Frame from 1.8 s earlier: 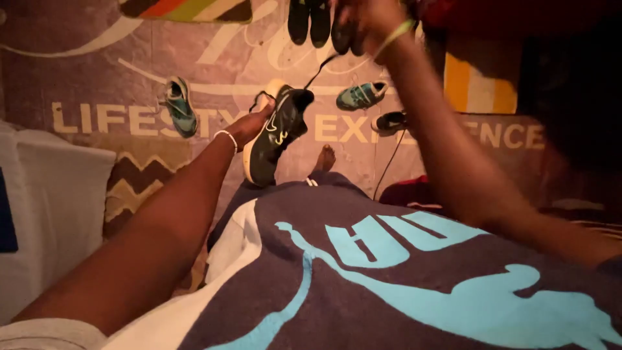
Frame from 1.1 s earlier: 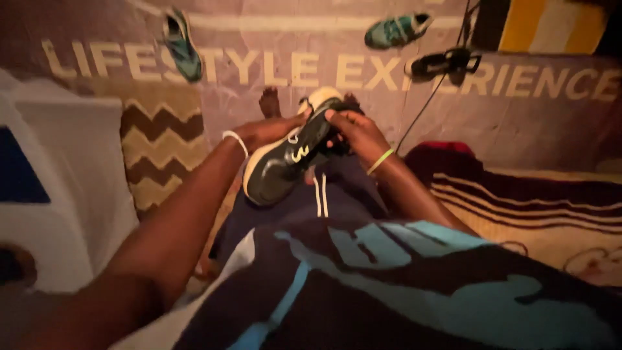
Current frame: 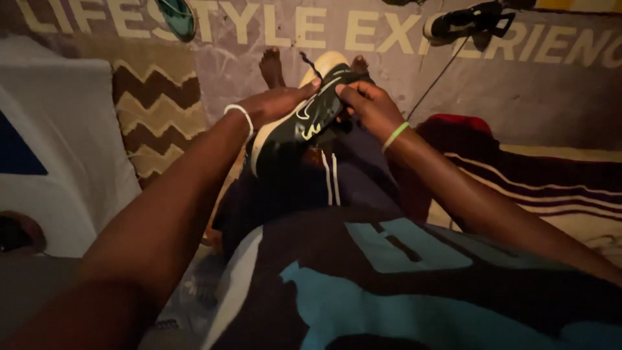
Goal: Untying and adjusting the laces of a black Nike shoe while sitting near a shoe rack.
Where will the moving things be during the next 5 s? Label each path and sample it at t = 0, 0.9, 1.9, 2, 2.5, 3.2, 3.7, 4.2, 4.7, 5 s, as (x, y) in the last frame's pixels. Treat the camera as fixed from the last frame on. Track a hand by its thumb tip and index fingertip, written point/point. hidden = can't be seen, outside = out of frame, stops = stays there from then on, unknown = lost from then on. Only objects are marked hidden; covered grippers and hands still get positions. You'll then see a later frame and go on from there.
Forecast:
black Nike sneaker: (301, 121) (304, 59) outside outside outside outside outside outside outside outside
black shoelace: (313, 68) hidden outside outside outside outside outside outside outside outside
left hand: (320, 79)/(318, 96) (314, 1)/(334, 30) outside outside outside outside outside outside outside outside
right hand: (341, 88)/(341, 100) (356, 3)/(356, 18) outside unknown

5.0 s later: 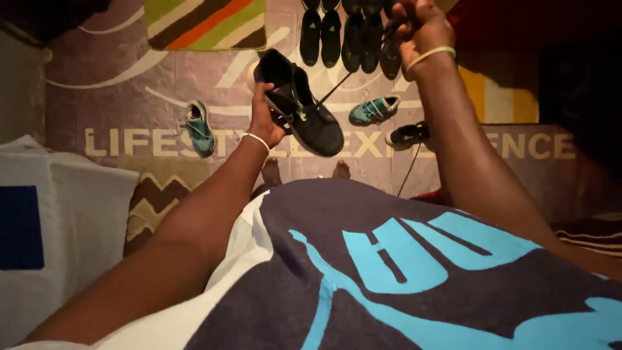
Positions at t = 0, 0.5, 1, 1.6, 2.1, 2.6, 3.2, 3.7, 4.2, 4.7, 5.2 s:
black Nike sneaker: (297, 105) (288, 116) (286, 102) (296, 125) (303, 101) (313, 92) (320, 84) (318, 97) (313, 106) (307, 132) (283, 129)
black shoelace: (336, 87) (343, 91) (341, 78) (384, 100) (330, 86) (326, 92) (335, 73) (342, 91) (344, 104) (345, 101) (340, 98)
left hand: (271, 86)/(288, 90) (259, 105)/(274, 108) (253, 101)/(267, 104) (264, 118)/(267, 126) (273, 97)/(248, 113) (290, 104)/(266, 103) (302, 110)/(264, 103) (303, 116)/(263, 96) (301, 121)/(264, 98) (277, 112)/(255, 91) (246, 97)/(250, 97)
right hand: (423, 0)/outside outside outside outside (337, 72)/(333, 68) (328, 84)/(326, 86) (337, 78)/(336, 78) (339, 92)/(349, 98) (347, 96)/(347, 103) (376, 59)/(372, 60) (470, 24)/(475, 16)

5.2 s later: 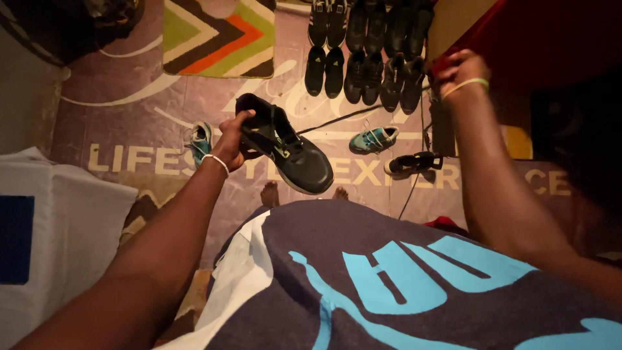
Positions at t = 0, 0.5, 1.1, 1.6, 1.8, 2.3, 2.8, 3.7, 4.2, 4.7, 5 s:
black Nike sneaker: (285, 145) (297, 139) (296, 120) (297, 122) (297, 120) (294, 116) (297, 123) (301, 117) (303, 125) (302, 127) (310, 116)
black shoelace: (340, 119) (309, 135) (311, 116) (311, 117) (311, 115) (316, 119) (319, 125) (319, 115) (323, 131) (321, 128) (327, 112)
left hand: (251, 112)/(255, 113) (257, 97)/(290, 108) (277, 97)/(305, 105) (283, 93)/(307, 104) (283, 92)/(308, 104) (279, 88)/(307, 98) (288, 92)/(310, 108) (294, 97)/(312, 108) (303, 103)/(308, 111) (304, 104)/(299, 107) (306, 103)/(285, 94)
right hand: (462, 57)/(466, 50) (315, 130)/(313, 143) (317, 111)/(313, 92) (313, 121)/(311, 108) (312, 114)/(315, 106) (317, 120)/(321, 94) (323, 118)/(313, 115) (329, 99)/(326, 85) (321, 120)/(315, 119) (322, 126)/(320, 122) (328, 110)/(328, 105)

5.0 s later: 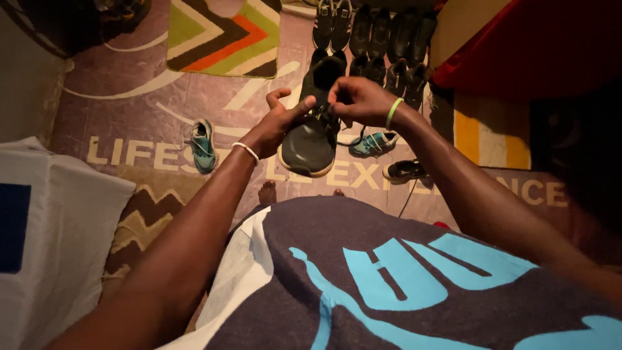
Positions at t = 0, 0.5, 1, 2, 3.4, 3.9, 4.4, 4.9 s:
black Nike sneaker: (314, 117) (318, 109) (315, 106) (307, 97) (311, 94) (306, 87) (301, 91) (303, 110)
black shoelace: (331, 113) (331, 104) (326, 100) (324, 102) (326, 98) (329, 102) (318, 97) (322, 102)
left hand: (312, 103)/(290, 94) (321, 113)/(318, 86) (312, 105)/(315, 96) (298, 93)/(302, 83) (305, 93)/(310, 85) (301, 98)/(300, 74) (269, 87)/(302, 89) (282, 97)/(320, 105)
right hand: (333, 110)/(333, 106) (334, 102)/(337, 92) (330, 92)/(337, 81) (327, 102)/(330, 99) (330, 97)/(334, 94) (345, 88)/(333, 104) (326, 104)/(317, 104) (322, 92)/(324, 86)

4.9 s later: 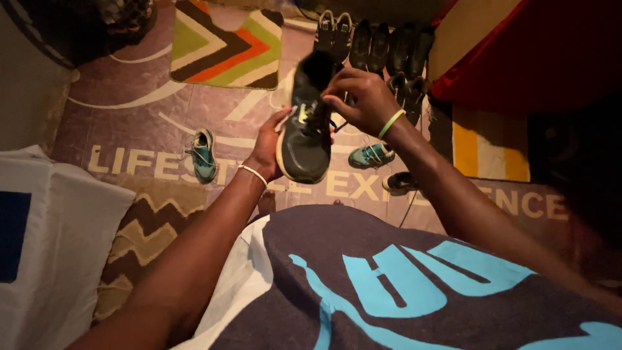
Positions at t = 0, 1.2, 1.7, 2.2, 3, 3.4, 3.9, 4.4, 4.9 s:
black Nike sneaker: (307, 119) (290, 131) (266, 139) (263, 135) (262, 134) (262, 132) (263, 134) (262, 138) (260, 128)
black shoelace: (326, 111) (336, 126) (326, 127) (328, 123) (328, 112) (364, 90) (327, 107) (312, 113) (299, 120)
left hand: (288, 106)/(324, 114) (273, 117)/(304, 132) (250, 125)/(281, 139) (247, 122)/(275, 133) (245, 120)/(274, 132) (245, 118)/(274, 132) (245, 120)/(274, 132) (245, 127)/(275, 135) (236, 118)/(274, 121)
right hand: (326, 102)/(328, 96) (409, 91)/(393, 81) (433, 65)/(430, 73) (438, 49)/(433, 40) (506, 27)/(510, 14) (517, 17)/(521, 3) (522, 2)/outside outside outside

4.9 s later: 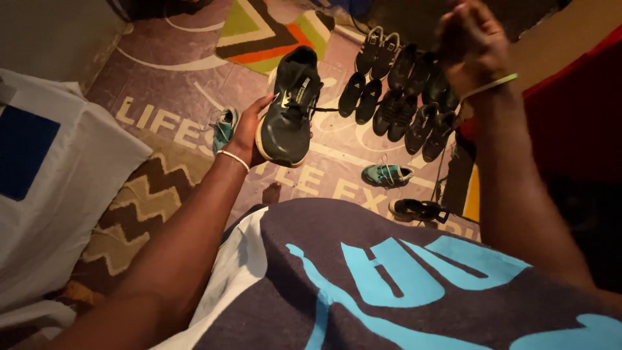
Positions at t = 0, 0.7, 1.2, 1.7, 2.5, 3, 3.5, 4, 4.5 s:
black Nike sneaker: (290, 108) (308, 98) (316, 101) (316, 106) (319, 119) (306, 131) (304, 120) stops
black shoelace: (328, 110) (333, 104) (337, 106) (338, 110) (337, 125) (341, 98) (345, 73) (339, 100) (335, 105)
left hand: (271, 92)/(305, 106) (293, 82)/(317, 92) (309, 79)/(320, 87) (313, 85)/(326, 96) (320, 99)/(316, 109) (306, 110)/(311, 128) (298, 91)/(325, 117) (303, 90)/(330, 118) (305, 91)/(328, 123)
right hand: (464, 10)/(459, 5) (336, 85)/(332, 80) (340, 88)/(340, 82) (340, 92)/(341, 84) (348, 91)/(349, 87) unknown

